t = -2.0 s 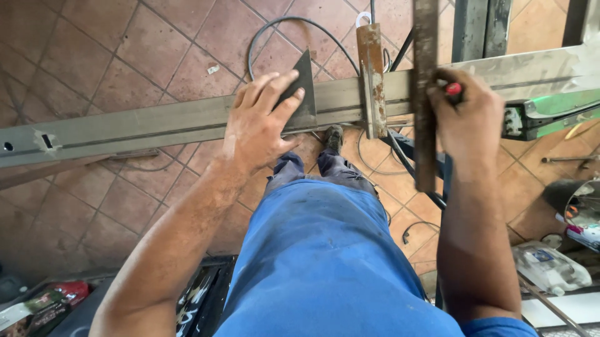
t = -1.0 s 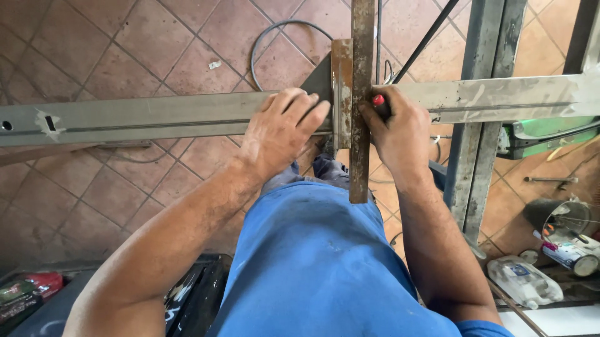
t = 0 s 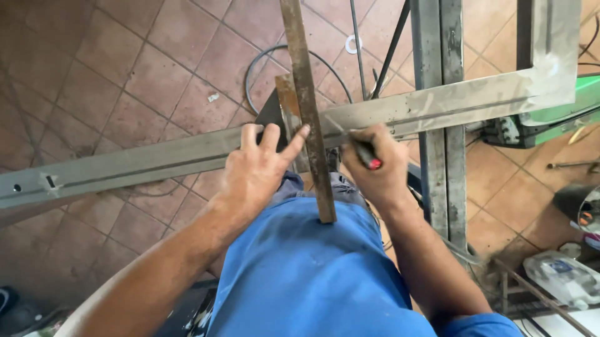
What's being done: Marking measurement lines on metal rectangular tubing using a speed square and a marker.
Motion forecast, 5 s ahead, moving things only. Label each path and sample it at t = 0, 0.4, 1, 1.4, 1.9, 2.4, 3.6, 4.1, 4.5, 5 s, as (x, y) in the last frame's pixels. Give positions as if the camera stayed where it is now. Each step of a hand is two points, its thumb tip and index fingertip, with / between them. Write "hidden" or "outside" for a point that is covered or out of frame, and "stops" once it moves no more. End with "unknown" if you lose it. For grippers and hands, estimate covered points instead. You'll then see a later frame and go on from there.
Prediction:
dark triangular speed square: (272, 117) (273, 117) (271, 117) (272, 116) (272, 116) (273, 116) (276, 130) (299, 127) (304, 125) (304, 125)
short rusty angle iron: (292, 122) (291, 123) (290, 122) (291, 122) (291, 123) (292, 121) (418, 101) stops
long rusty metal bar: (307, 110) (308, 112) (308, 113) (308, 113) (310, 117) (310, 119) (442, 86) (434, 86) stops
red-capped scriber marker: (360, 150) (362, 146) (353, 148) (359, 168) (363, 174) (373, 186) (437, 120) (426, 128) (430, 127) (432, 126)
left hand: (277, 154)/(305, 133) (275, 152)/(305, 131) (274, 152)/(304, 131) (273, 149)/(304, 129) (274, 153)/(305, 129) (276, 148)/(306, 128) (283, 162)/(274, 119) (310, 162)/(296, 116) (313, 163)/(300, 116) (315, 163)/(303, 117)
right hand: (349, 144)/(353, 136) (347, 138)/(353, 133) (342, 136)/(347, 136) (345, 156)/(348, 156) (348, 161)/(354, 169) (358, 176)/(363, 182) (410, 133)/(436, 93) (410, 129)/(428, 94) stops

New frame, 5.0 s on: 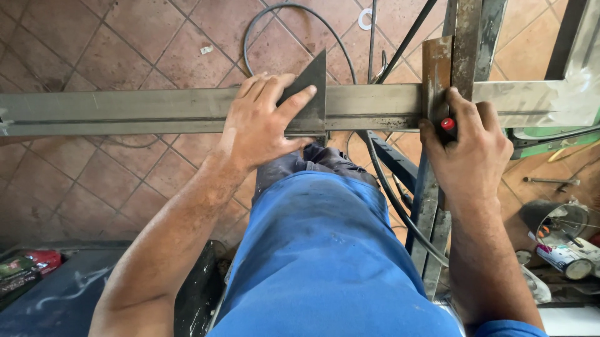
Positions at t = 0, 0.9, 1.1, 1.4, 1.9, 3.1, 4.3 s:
dark triangular speed square: (310, 98) (311, 98) (311, 97) (316, 82) (314, 83) (316, 81) (315, 97)
short rusty angle iron: (437, 89) (376, 90) (351, 91) (340, 94) (336, 92) (336, 94) (391, 90)
long rusty metal bar: (463, 81) (460, 96) stops
red-capped scriber marker: (448, 124) (393, 114) (367, 115) (354, 119) (447, 129) (405, 155) (450, 130)
left hand: (315, 142)/(311, 88) (308, 138)/(317, 89) (315, 137)/(309, 93) (314, 140)/(325, 89) (308, 138)/(331, 102) (306, 138)/(331, 102) (312, 138)/(319, 97)
right hand: (427, 123)/(452, 90) (375, 122)/(388, 88) (347, 119)/(358, 87) (333, 127)/(348, 93) (423, 112)/(407, 102) (391, 145)/(395, 138) (428, 119)/(433, 99)

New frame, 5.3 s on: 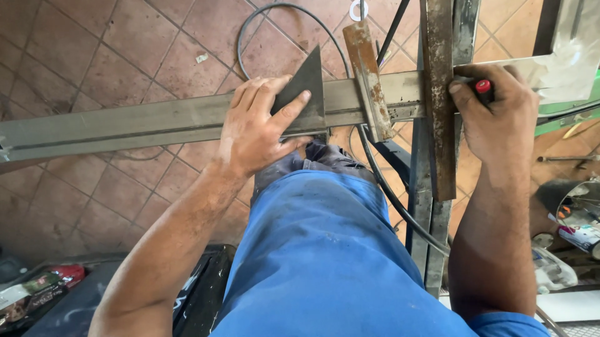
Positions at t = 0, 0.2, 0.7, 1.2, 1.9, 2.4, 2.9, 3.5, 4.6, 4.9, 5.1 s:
dark triangular speed square: (307, 94) (307, 94) (308, 93) (311, 89) (311, 84) (314, 78) (312, 75) (316, 74) (306, 92) (330, 89) (342, 86)
short rusty angle iron: (368, 82) (368, 82) (368, 82) (360, 84) (333, 85) (333, 87) (333, 83) (335, 84) (401, 75) (442, 68) (436, 66)
long rusty metal bar: (440, 95) (439, 96) (441, 95) (385, 89) (355, 97) (356, 92) (355, 89) (358, 90) (425, 60) (470, 55) (468, 56)
red-capped scriber marker: (479, 86) (479, 86) (477, 89) (413, 92) (377, 98) (480, 102) (406, 121) (415, 124) (411, 109) (453, 100) (448, 104)
left hand: (315, 139)/(308, 92) (316, 140)/(308, 91) (316, 139)/(308, 94) (309, 137)/(308, 97) (305, 129)/(338, 84) (309, 119)/(351, 99) (293, 124)/(352, 91) (301, 120)/(355, 91) (314, 134)/(307, 91) (332, 132)/(331, 86) (346, 130)/(343, 85)
right hand: (459, 86)/(460, 69) (459, 85)/(461, 68) (459, 87)/(457, 72) (394, 91)/(396, 80) (361, 101)/(369, 92) (453, 99)/(436, 83) (397, 116)/(407, 111) (401, 116)/(410, 111) (389, 113)/(413, 64) (425, 98)/(459, 56) (420, 99)/(451, 58)

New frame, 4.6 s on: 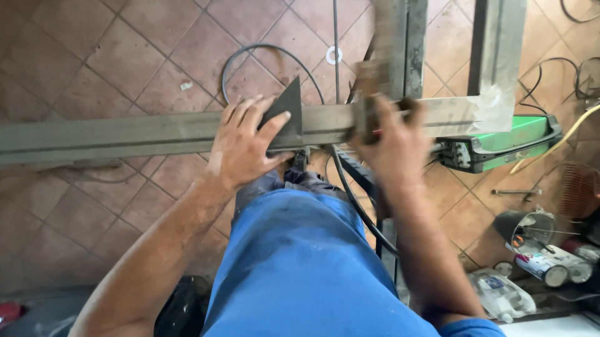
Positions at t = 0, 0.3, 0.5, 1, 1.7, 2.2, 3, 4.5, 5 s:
dark triangular speed square: (288, 114) (309, 113) (320, 111) (325, 110) (325, 111) (325, 111) (325, 111) (326, 107) (330, 103)
short rusty angle iron: (367, 105) (399, 100) (395, 98) (398, 95) (398, 95) (397, 95) (361, 107) (353, 110) (350, 112)
long rusty metal bar: (386, 94) (420, 91) (419, 91) (423, 92) (424, 93) (425, 94) (427, 112) stops
red-capped scriber marker: (377, 133) (410, 127) (406, 130) (404, 130) (403, 129) (402, 130) (373, 138) (364, 138) (360, 137)
left hand: (294, 152)/(289, 113) (310, 151)/(310, 111) (322, 150)/(320, 110) (328, 149)/(325, 110) (323, 150)/(324, 110) (323, 149)/(324, 111) (323, 149)/(324, 111) (322, 145)/(324, 118) (324, 132)/(349, 119)
right hand: (359, 136)/(377, 96) (388, 125)/(412, 92) (384, 126)/(406, 93) (388, 121)/(405, 93) (388, 122)/(403, 94) (386, 122)/(399, 95) (355, 133)/(366, 102) (351, 133)/(354, 103) (353, 136)/(353, 100)

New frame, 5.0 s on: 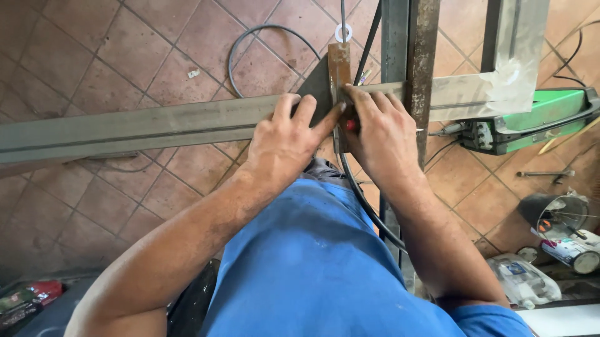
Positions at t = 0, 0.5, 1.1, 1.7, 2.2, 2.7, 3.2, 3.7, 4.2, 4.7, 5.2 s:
dark triangular speed square: (319, 89) (321, 88) (319, 86) (320, 88) (316, 99) (330, 96) stops
short rusty angle iron: (340, 97) (343, 96) (341, 95) (344, 100) (424, 94) (475, 83) stops
red-capped scriber marker: (353, 124) (400, 129) (384, 157) (380, 130) (459, 134) (486, 118) (491, 114) stops
left hand: (314, 121)/(340, 106) (312, 123)/(342, 108) (311, 124)/(342, 106) (307, 123)/(331, 97) (308, 143)/(309, 97) (324, 138)/(329, 100) (337, 136)/(335, 101) (323, 141)/(332, 102) stops
right hand: (347, 123)/(345, 84) (386, 123)/(392, 113) (367, 152)/(376, 145) (354, 124)/(375, 97) (429, 121)/(461, 95) (464, 110)/(490, 95) (460, 112)/(495, 83) stops

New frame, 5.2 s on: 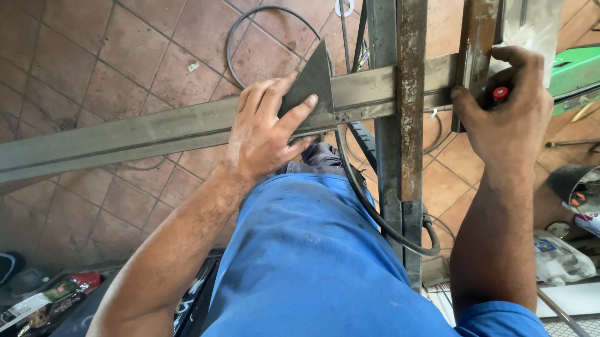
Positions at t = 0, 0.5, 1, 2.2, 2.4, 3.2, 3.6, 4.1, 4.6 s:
dark triangular speed square: (316, 88) (322, 83) (314, 75) (315, 77) (315, 74) stops
short rusty angle iron: (474, 62) (455, 62) (343, 91) stops
long rusty metal bar: (411, 95) (411, 95) (411, 95) (364, 94) (367, 92) (377, 74) (382, 62) (390, 60) (379, 71)
red-capped scriber marker: (501, 94) (481, 117) (360, 117) (393, 96) (393, 95) (424, 120) (415, 119) (442, 132) (492, 177)
left hand: (312, 136)/(313, 98) (314, 140)/(318, 94) (310, 119)/(313, 98) (294, 122)/(357, 89) (305, 120)/(367, 92) (312, 149)/(366, 98) (309, 124)/(364, 97) (316, 117)/(368, 94) (322, 117)/(364, 100)
right hand: (461, 95)/(498, 55) (455, 112)/(477, 76) (348, 115)/(362, 89) (379, 95)/(379, 81) (379, 94)/(379, 83) (408, 113)/(425, 103) (406, 116)/(409, 110) (428, 121)/(428, 111) (464, 163)/(460, 162)

